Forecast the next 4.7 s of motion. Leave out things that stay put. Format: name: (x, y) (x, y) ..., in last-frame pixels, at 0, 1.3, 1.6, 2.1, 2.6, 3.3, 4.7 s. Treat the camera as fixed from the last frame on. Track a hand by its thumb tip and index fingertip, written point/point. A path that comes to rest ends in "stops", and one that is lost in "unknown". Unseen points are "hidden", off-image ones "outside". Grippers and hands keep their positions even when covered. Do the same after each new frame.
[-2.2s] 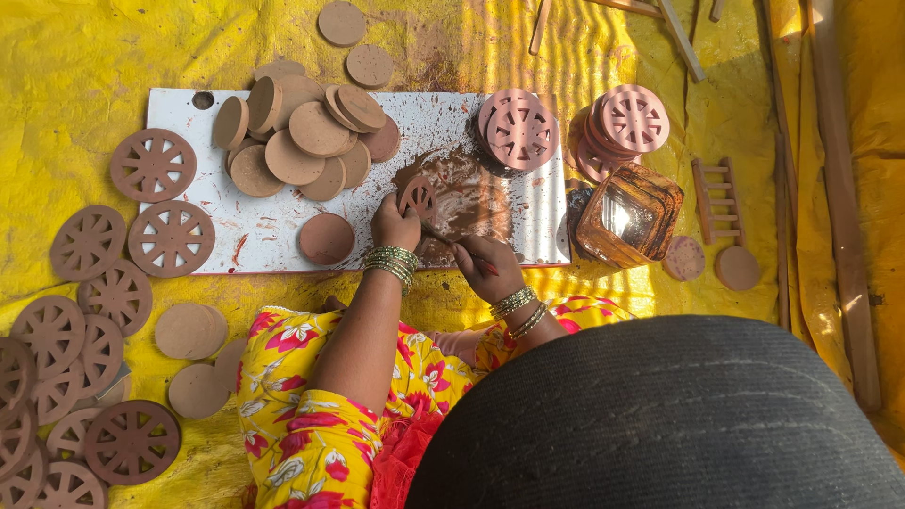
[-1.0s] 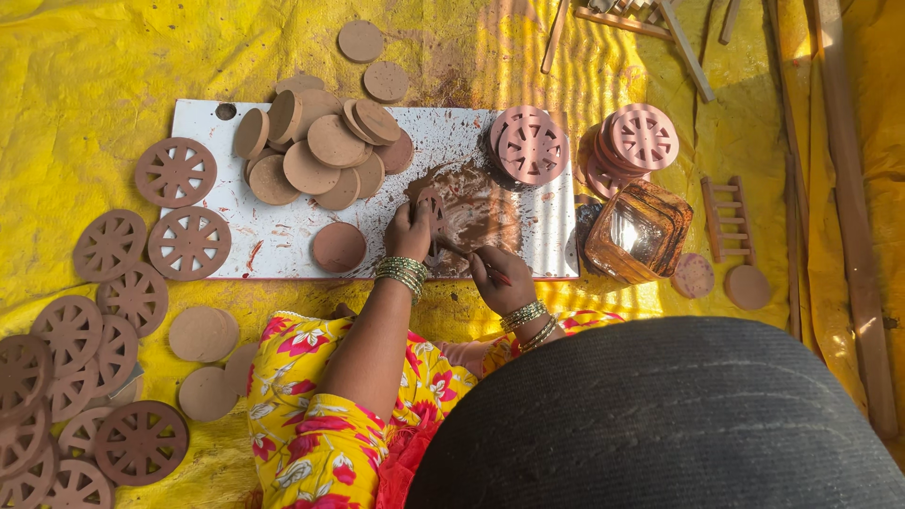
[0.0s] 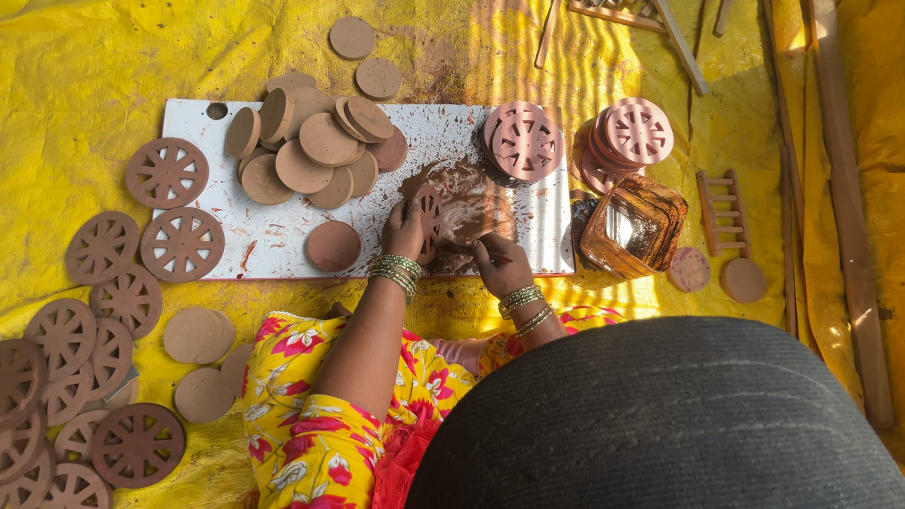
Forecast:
left hand: (415, 197)/(419, 202) (417, 196)/(420, 201) (417, 197)/(420, 206) (435, 222)/(431, 208) (435, 213)/(430, 201) (424, 203)/(422, 198) (415, 195)/(419, 206)
right hand: (475, 245)/(475, 246) (472, 258)/(474, 252) (458, 260)/(461, 257) (464, 244)/(466, 243) (460, 258)/(458, 248) (465, 255)/(469, 250) (451, 259)/(452, 255)

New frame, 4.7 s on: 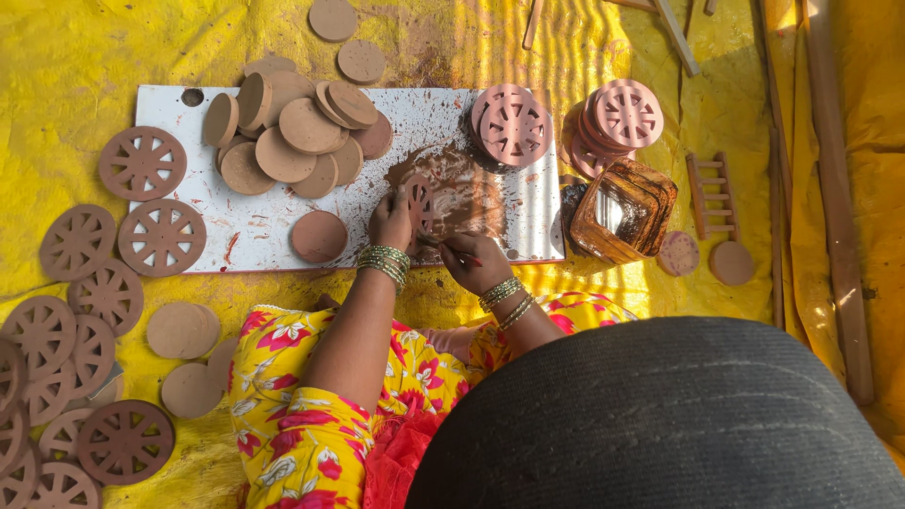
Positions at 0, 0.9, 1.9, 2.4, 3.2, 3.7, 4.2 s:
left hand: (403, 183)/(407, 195) (399, 181)/(401, 186) (416, 186)/(415, 201) (414, 187)/(413, 198) (411, 193)/(413, 198) (429, 208)/(428, 194) (427, 207)/(423, 196)

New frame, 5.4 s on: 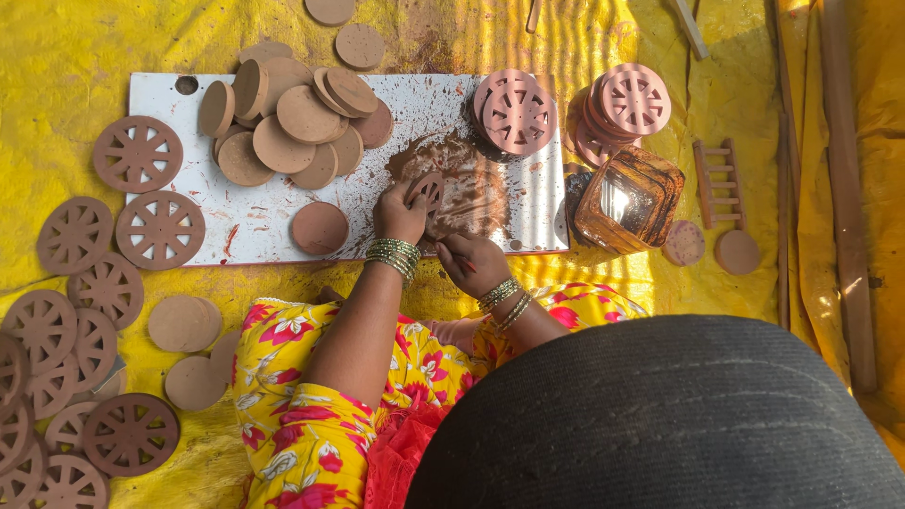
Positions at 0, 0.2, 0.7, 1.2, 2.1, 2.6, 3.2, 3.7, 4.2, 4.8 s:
left hand: (422, 195)/(419, 187) (421, 195)/(418, 184) (422, 194)/(416, 180) (416, 190)/(411, 178) (425, 187)/(420, 183) (425, 182)/(418, 186) (416, 174)/(416, 187) (411, 174)/(415, 185) (411, 172)/(417, 186) (402, 171)/(405, 181)
right hand: (439, 248)/(446, 248) (446, 239)/(451, 239) (441, 244)/(448, 240) (443, 246)/(449, 240) (443, 242)/(446, 239) (451, 239)/(448, 237) (445, 247)/(443, 245) (450, 250)/(445, 243) (448, 251)/(443, 243) (456, 239)/(450, 231)

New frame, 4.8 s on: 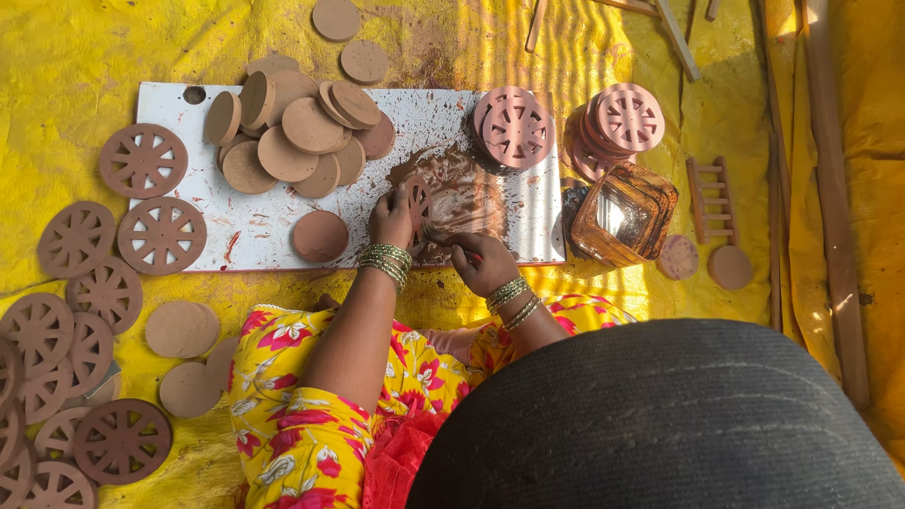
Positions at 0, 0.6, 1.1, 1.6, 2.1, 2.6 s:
left hand: (403, 181)/(405, 192) (412, 195)/(406, 192) (416, 202)/(412, 187) (419, 214)/(415, 198) stops

